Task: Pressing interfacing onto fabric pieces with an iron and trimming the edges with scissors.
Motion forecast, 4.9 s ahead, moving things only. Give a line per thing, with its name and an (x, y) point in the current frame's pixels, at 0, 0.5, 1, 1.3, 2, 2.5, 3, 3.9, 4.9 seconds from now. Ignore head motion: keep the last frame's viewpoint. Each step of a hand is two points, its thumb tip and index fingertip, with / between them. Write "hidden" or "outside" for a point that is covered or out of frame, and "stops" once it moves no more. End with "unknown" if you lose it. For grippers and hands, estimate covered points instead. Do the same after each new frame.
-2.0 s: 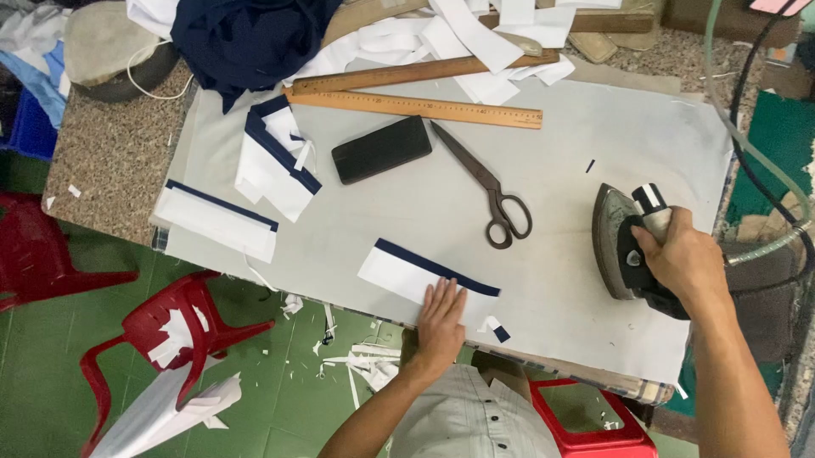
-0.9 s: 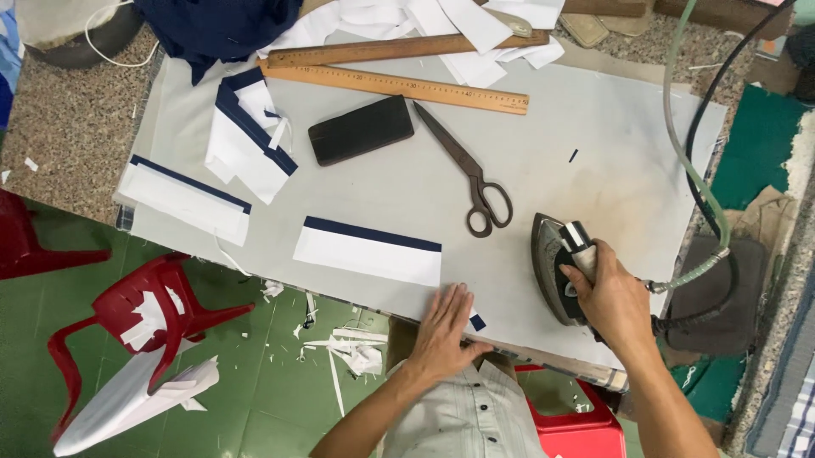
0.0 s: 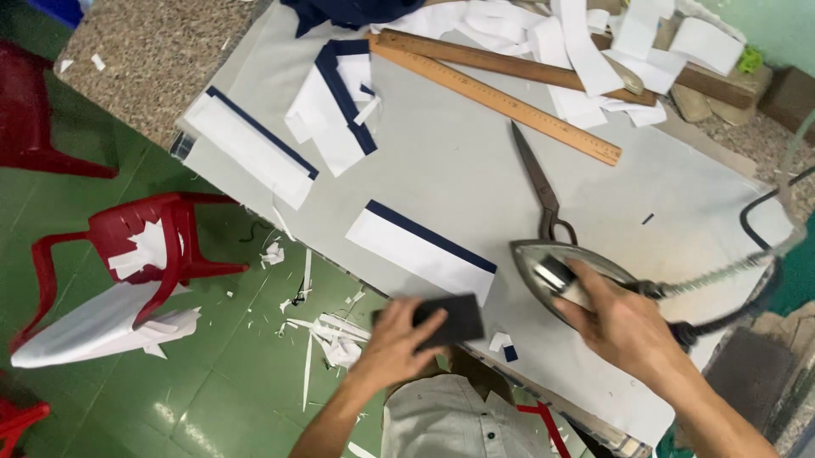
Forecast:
steam iron: (579, 282) (359, 228) (358, 236) (353, 234) (321, 219) (311, 212) (517, 214) (612, 336) (608, 349)
black rectangular pressing block: (430, 323) (458, 294) (446, 299) (455, 296) (451, 289) (436, 288) (371, 233) (458, 286) (378, 233)
left hand: (440, 354)/(445, 314) (478, 301)/(493, 288) (473, 288)/(477, 283) (473, 317)/(489, 282) (477, 308)/(491, 270) (469, 276)/(478, 261) (375, 258)/(391, 219) (444, 303)/(472, 268) (491, 377)/(515, 353)
right hand: (555, 306)/(573, 256) (318, 243)/(330, 208) (327, 248)/(351, 225) (318, 242)/(338, 216) (289, 233)/(310, 214) (274, 228)/(293, 206) (487, 228)/(521, 195) (601, 345)/(659, 322) (610, 326)/(636, 337)

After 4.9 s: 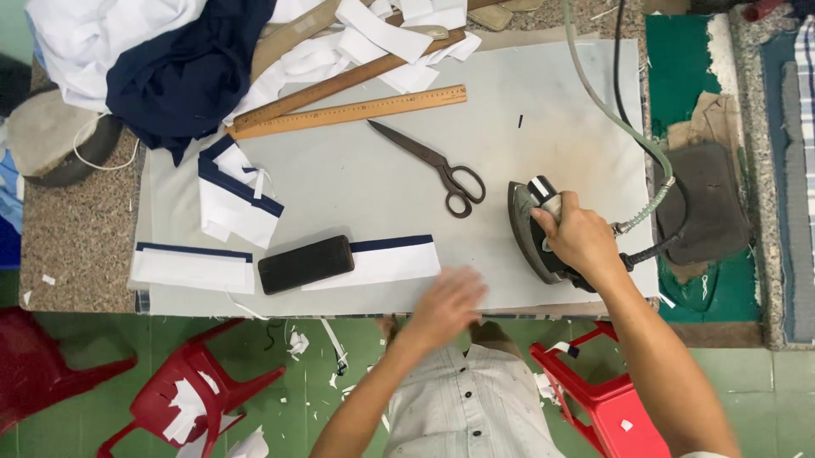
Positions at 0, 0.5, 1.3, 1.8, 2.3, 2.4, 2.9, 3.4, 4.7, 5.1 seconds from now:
steam iron: (548, 233) (490, 239) (392, 243) (379, 248) (410, 255) (425, 258) (569, 244) (586, 216) (539, 197) (539, 197)
black rectangular pressing block: (306, 263) (296, 258) (276, 260) (276, 262) (299, 262) (312, 261) (407, 271) (313, 203) stops
white fabric piece with navy edge: (369, 262) (369, 262) (369, 262) (369, 262) (369, 262) (369, 262) (369, 262) (373, 275) (174, 287) (153, 288)
left hand: (480, 320)/(485, 287) (327, 276)/(318, 237) (304, 282)/(299, 241) (301, 281)/(305, 241) (312, 280)/(315, 240) (325, 280)/(327, 239) (412, 291)/(416, 247) (317, 297)/(297, 299) (237, 311)/(199, 300) (243, 262)/(232, 256)
right hand: (534, 213)/(566, 208) (472, 232)/(494, 212) (360, 259)/(377, 232) (349, 266)/(372, 247) (376, 267)/(397, 251) (390, 268)/(410, 252) (554, 222)/(584, 219) (572, 184)/(607, 180) (283, 269)/(277, 262) (289, 280)/(287, 272)

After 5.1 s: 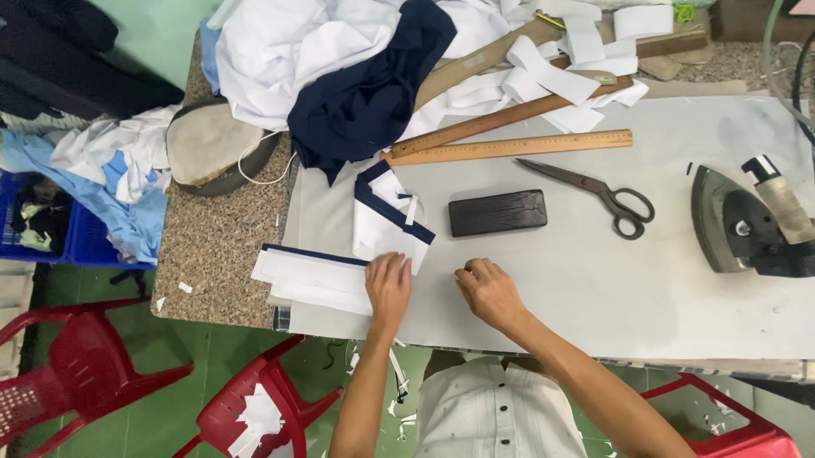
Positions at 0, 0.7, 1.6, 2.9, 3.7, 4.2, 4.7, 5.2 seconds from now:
steam iron: (749, 225) (749, 225) (749, 225) (749, 225) (749, 225) (728, 279) (654, 312) (649, 331)
white fabric piece with navy edge: (316, 272) (351, 257) stops
white fabric piece with navy edge: (390, 225) (390, 225) (547, 296) (554, 296) (588, 299) stops
left hand: (408, 259)/(399, 253) (297, 290)/(282, 288) (593, 345)/(596, 335) (471, 273)/(451, 249) (467, 305)/(456, 277) (446, 260)/(419, 232) (479, 310)/(454, 280) (487, 319)/(469, 283)

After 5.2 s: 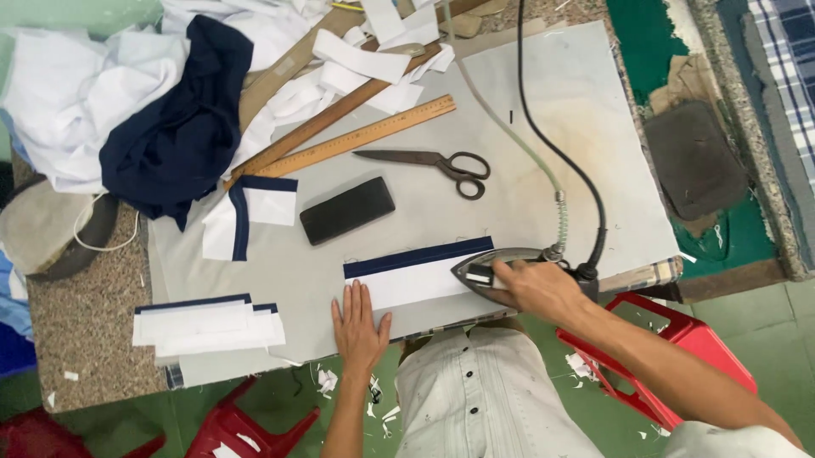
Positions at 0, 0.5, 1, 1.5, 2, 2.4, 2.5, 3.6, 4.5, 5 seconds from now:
steam iron: (512, 277) (587, 215) (593, 181) (590, 169) (598, 166) (594, 157) (593, 159) (585, 147) stops
white interfacing strip: (360, 59) (360, 59) (360, 59) (364, 70) (367, 83) (365, 70) (365, 71) (403, 261) (460, 282) (441, 295)
left hand: (389, 314)/(362, 286) (386, 315)/(361, 288) (372, 258)/(342, 234) (385, 91)/(375, 92) (386, 78)/(387, 87) (392, 69)/(391, 71) (392, 63)/(389, 64) (396, 268)/(409, 275) (434, 280)/(439, 274) (379, 306)/(387, 307)
right hand: (490, 293)/(502, 270) (577, 192)/(605, 187) (581, 150)/(611, 148) (586, 136)/(616, 142) (594, 136)/(621, 141) (590, 125)/(618, 129) (591, 126)/(620, 130) (420, 276)/(415, 262) (492, 307)/(489, 299) (501, 278)/(501, 261)

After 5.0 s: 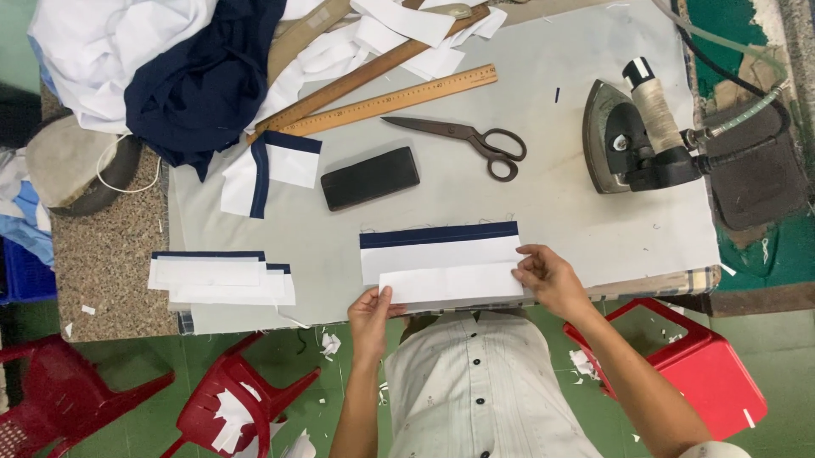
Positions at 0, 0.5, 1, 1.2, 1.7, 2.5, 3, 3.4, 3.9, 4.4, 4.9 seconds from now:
large tailor's scissors: (469, 135) (469, 135) (469, 135) (469, 135) (469, 135) (451, 134) (472, 163) (505, 240) (502, 245) (516, 188) (473, 142)
white interfacing strip: (451, 282) (438, 257) (435, 257) (436, 261) (434, 263) (420, 265) stops
left hand: (387, 287)/(394, 289) (382, 266)/(376, 278) (413, 278)/(394, 265) (450, 294)/(434, 265) (449, 294)/(432, 264) (437, 299)/(420, 272) (441, 296)/(421, 270) (441, 295)/(421, 270) (438, 293)/(420, 269) (437, 295)/(417, 271) (418, 287)/(395, 270)
right hand: (515, 273)/(517, 255) (495, 249)/(505, 225) (474, 251)/(482, 227) (439, 264)/(437, 237) (478, 257)/(488, 228) (501, 163)/(485, 136) (506, 210)/(505, 173) (534, 288)/(536, 245) (526, 287)/(524, 247) (533, 232)/(535, 198) (494, 190)/(480, 172)

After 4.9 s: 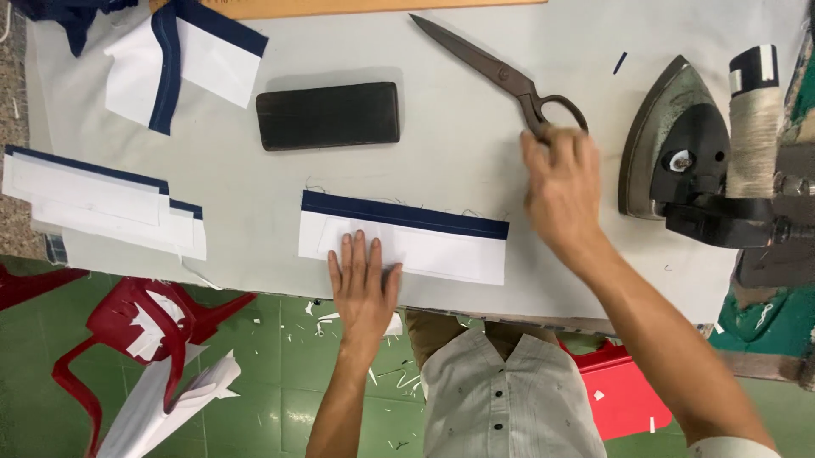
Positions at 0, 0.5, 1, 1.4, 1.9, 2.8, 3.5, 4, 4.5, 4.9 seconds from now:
steam iron: (694, 155) (694, 155) (694, 155) (694, 155) (694, 155) (707, 155) (643, 252) (581, 246) (639, 243) (618, 245)
white interfacing strip: (402, 249) (418, 250) (418, 251) (418, 257) (405, 250) (411, 235) stops
left hand: (399, 266)/(375, 242) (379, 253)/(364, 223) (381, 249)/(374, 223) (374, 258)/(363, 254) (340, 238)/(323, 226) (431, 278)/(413, 241) (445, 269)/(425, 228) stops
right hand: (530, 171)/(519, 142) (460, 267)/(473, 232) (460, 266)/(471, 233) (460, 263)/(467, 232) (479, 262)/(491, 234) (726, 117)/(811, 72) (631, 258)/(667, 232) (579, 261)/(597, 217) (630, 246)/(667, 212) (605, 253)/(637, 214)

